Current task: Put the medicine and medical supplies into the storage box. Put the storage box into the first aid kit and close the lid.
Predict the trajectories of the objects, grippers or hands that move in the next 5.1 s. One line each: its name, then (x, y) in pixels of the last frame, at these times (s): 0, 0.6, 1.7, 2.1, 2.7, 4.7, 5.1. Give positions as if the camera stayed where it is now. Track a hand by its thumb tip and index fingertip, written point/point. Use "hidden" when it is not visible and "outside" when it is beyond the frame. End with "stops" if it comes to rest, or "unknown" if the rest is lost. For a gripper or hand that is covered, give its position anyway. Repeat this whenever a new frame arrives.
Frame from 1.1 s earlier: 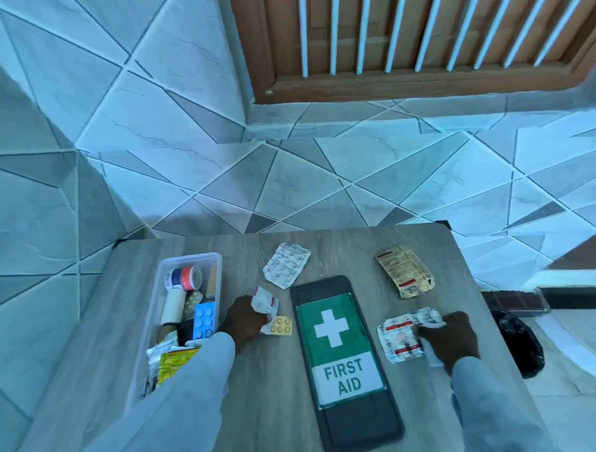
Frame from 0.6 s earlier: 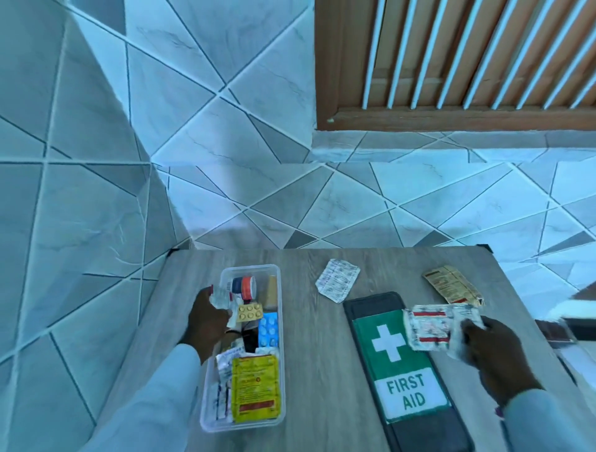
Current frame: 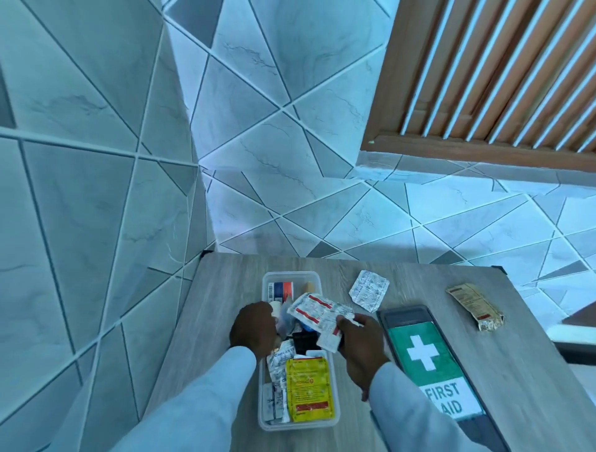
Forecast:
silver blister packs with red stripes: (319, 317) (295, 319) (300, 318) (300, 318) hidden hidden hidden
silver blister pack: (369, 290) (369, 290) (372, 286) (376, 285) (290, 318) hidden hidden
gold foil medicine strip: (476, 307) (476, 307) (470, 300) (469, 281) (324, 312) (310, 327) (310, 327)
dark lid with green first aid label: (436, 375) (436, 375) (436, 375) (436, 375) (436, 375) hidden (397, 359)
left hand: (272, 320)/(272, 320) (282, 331)/(287, 322) (382, 297)/(364, 285) (368, 289)/(373, 281) (284, 318)/(277, 310) unknown
right hand: (338, 319)/(342, 314) (310, 341)/(307, 343) (472, 315)/(486, 304) (466, 289)/(477, 291) (320, 310)/(338, 316) unknown

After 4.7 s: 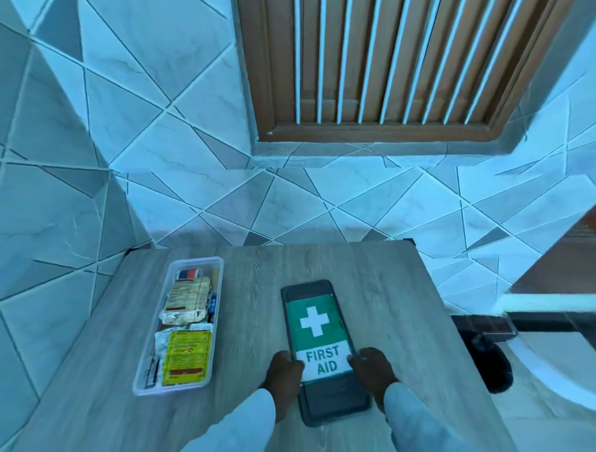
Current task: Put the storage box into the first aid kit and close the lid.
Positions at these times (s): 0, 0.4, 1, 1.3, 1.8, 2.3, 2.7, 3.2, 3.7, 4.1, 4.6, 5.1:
dark lid with green first aid label: hidden (305, 332) (206, 318) (211, 320) (215, 320) (216, 319) (218, 319) (217, 321) (212, 320) (213, 322) (213, 322) (218, 331)

